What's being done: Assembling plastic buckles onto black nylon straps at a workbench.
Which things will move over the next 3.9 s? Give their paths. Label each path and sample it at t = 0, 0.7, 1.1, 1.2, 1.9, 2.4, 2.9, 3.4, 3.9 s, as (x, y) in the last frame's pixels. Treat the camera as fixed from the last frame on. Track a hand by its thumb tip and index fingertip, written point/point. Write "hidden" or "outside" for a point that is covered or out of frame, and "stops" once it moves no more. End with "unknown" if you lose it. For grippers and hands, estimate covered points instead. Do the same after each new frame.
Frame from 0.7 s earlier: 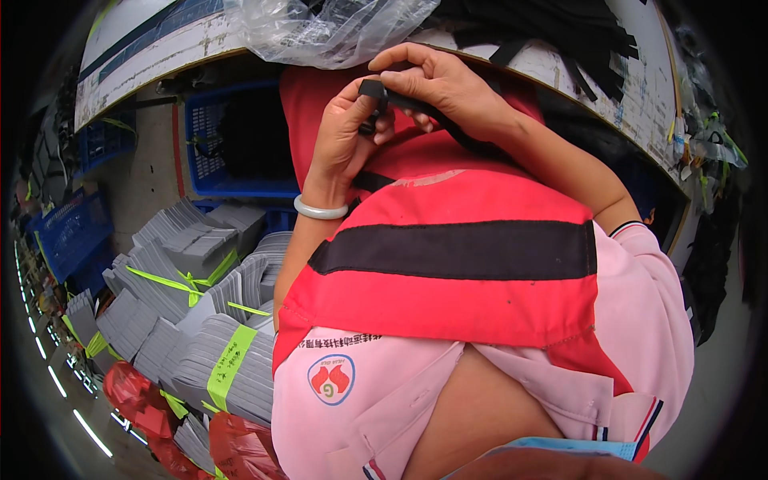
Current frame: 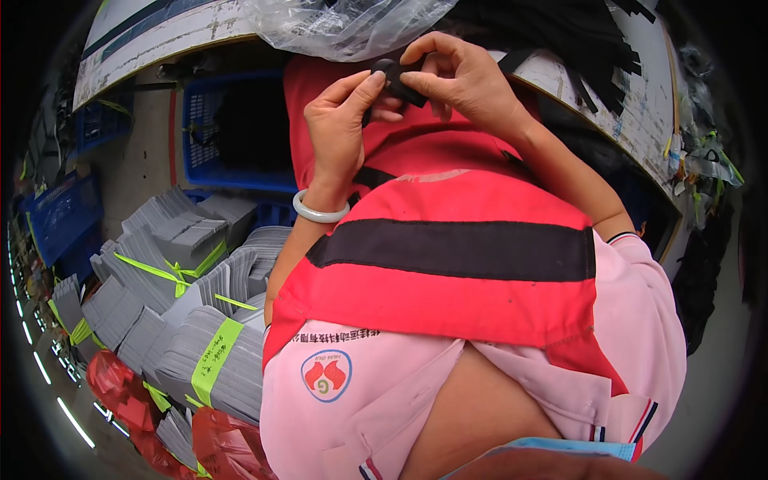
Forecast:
black nylon strap: (408, 89) (380, 134) (303, 124) (284, 115) hidden hidden hidden hidden hidden
black nylon strap: hidden (495, 41) (488, 40) (484, 40) (418, 108) (417, 109) (418, 113) (400, 100) (387, 100)
black plastic buckle: (386, 72) (375, 118) hidden hidden hidden hidden hidden hidden hidden
black plastic buckle: hidden hidden (207, 187) (196, 182) (357, 96) (363, 81) (372, 87) (371, 77) (375, 82)
left hand: (376, 78)/(381, 68) (364, 122)/(371, 112) (196, 161)/(196, 148) (190, 167)/(187, 156) (371, 95)/(365, 86) (376, 99)/(376, 86) (377, 103)/(374, 97) (359, 82)/(366, 72) (369, 90)/(371, 78)
right hand: (410, 78)/(406, 68) (392, 93)/(389, 104) (474, 53)/(480, 34) (483, 64)/(488, 39) (396, 89)/(398, 88) (390, 85)/(390, 98) (384, 77)/(390, 84) (392, 87)/(393, 82) (389, 84)/(403, 96)

